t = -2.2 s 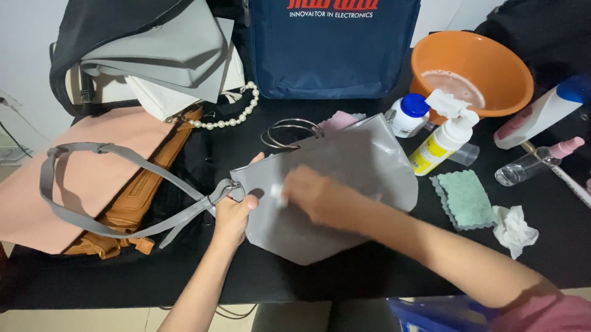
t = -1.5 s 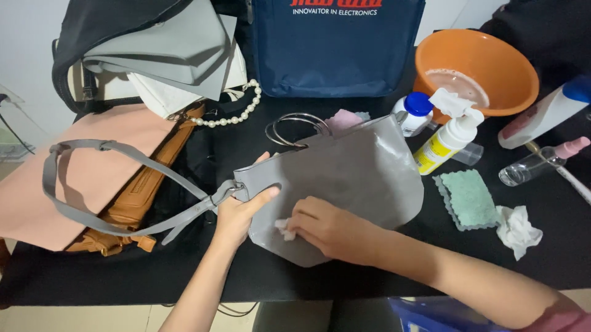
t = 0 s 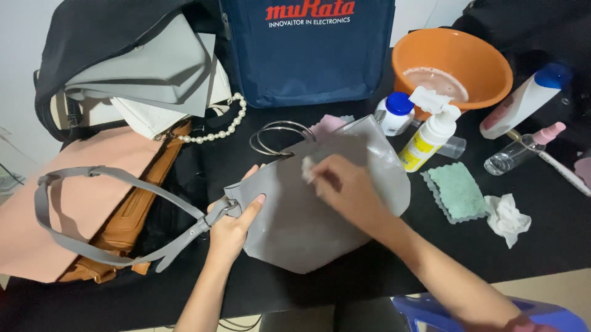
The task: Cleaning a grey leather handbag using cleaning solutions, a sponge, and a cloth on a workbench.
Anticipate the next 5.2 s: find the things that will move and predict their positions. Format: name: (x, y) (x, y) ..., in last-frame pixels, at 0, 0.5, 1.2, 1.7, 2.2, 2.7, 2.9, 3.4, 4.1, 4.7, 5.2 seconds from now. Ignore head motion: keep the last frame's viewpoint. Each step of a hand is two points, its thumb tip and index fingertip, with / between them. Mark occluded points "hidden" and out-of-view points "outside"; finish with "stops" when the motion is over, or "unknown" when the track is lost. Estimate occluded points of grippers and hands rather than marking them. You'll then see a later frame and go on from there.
small white cleaning wipe: (308, 170) (334, 136) (333, 193) (320, 224) (267, 269) (292, 228) (286, 229) (274, 230) (358, 191) (343, 203) (360, 187)
right hand: (317, 181)/(312, 174) (343, 139)/(340, 139) (338, 198)/(335, 196) (336, 229)/(328, 232) (279, 276)/(269, 273) (299, 239)/(289, 237) (299, 242)/(289, 234) (286, 240)/(273, 242) (364, 209)/(356, 203) (351, 211)/(351, 214) (364, 195)/(361, 196)

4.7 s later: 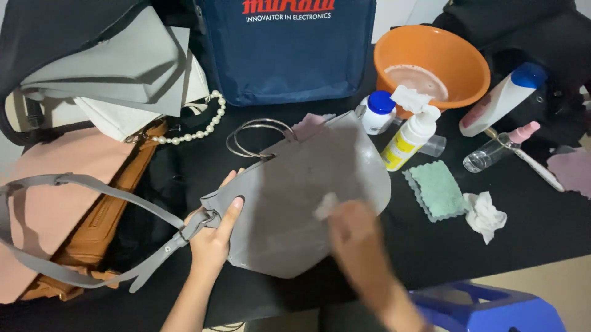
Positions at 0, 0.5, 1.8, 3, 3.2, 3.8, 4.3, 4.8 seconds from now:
small white cleaning wipe: (326, 207) (343, 190) (269, 230) (442, 201) (443, 191) (450, 184) (437, 191) (437, 191)
right hand: (335, 215)/(334, 218) (348, 198)/(344, 199) (271, 239)/(265, 243) (453, 208)/(444, 190) (452, 187)/(453, 184) (463, 192)/(462, 194) (466, 167)/(466, 163) (401, 133)/(442, 92)

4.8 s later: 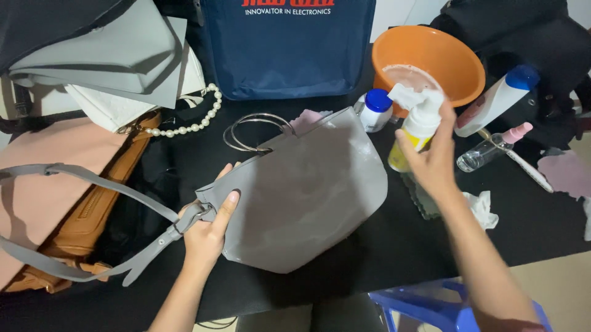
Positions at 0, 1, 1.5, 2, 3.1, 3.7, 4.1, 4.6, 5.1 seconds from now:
small white cleaning wipe: (432, 188) (432, 188) (432, 188) hidden (341, 157) (351, 133) (340, 116) (343, 183) (335, 197)
white foam pump bottle with yellow label: (416, 134) (376, 153) (409, 123) (404, 132) stops
right hand: (398, 130)/(440, 89) (378, 169)/(347, 136) (400, 115)/(430, 61) (393, 137)/(442, 88) (337, 176)/(331, 168) (348, 144)/(353, 147) (339, 128)/(338, 128) (345, 191)/(344, 192) (350, 203)/(350, 215)

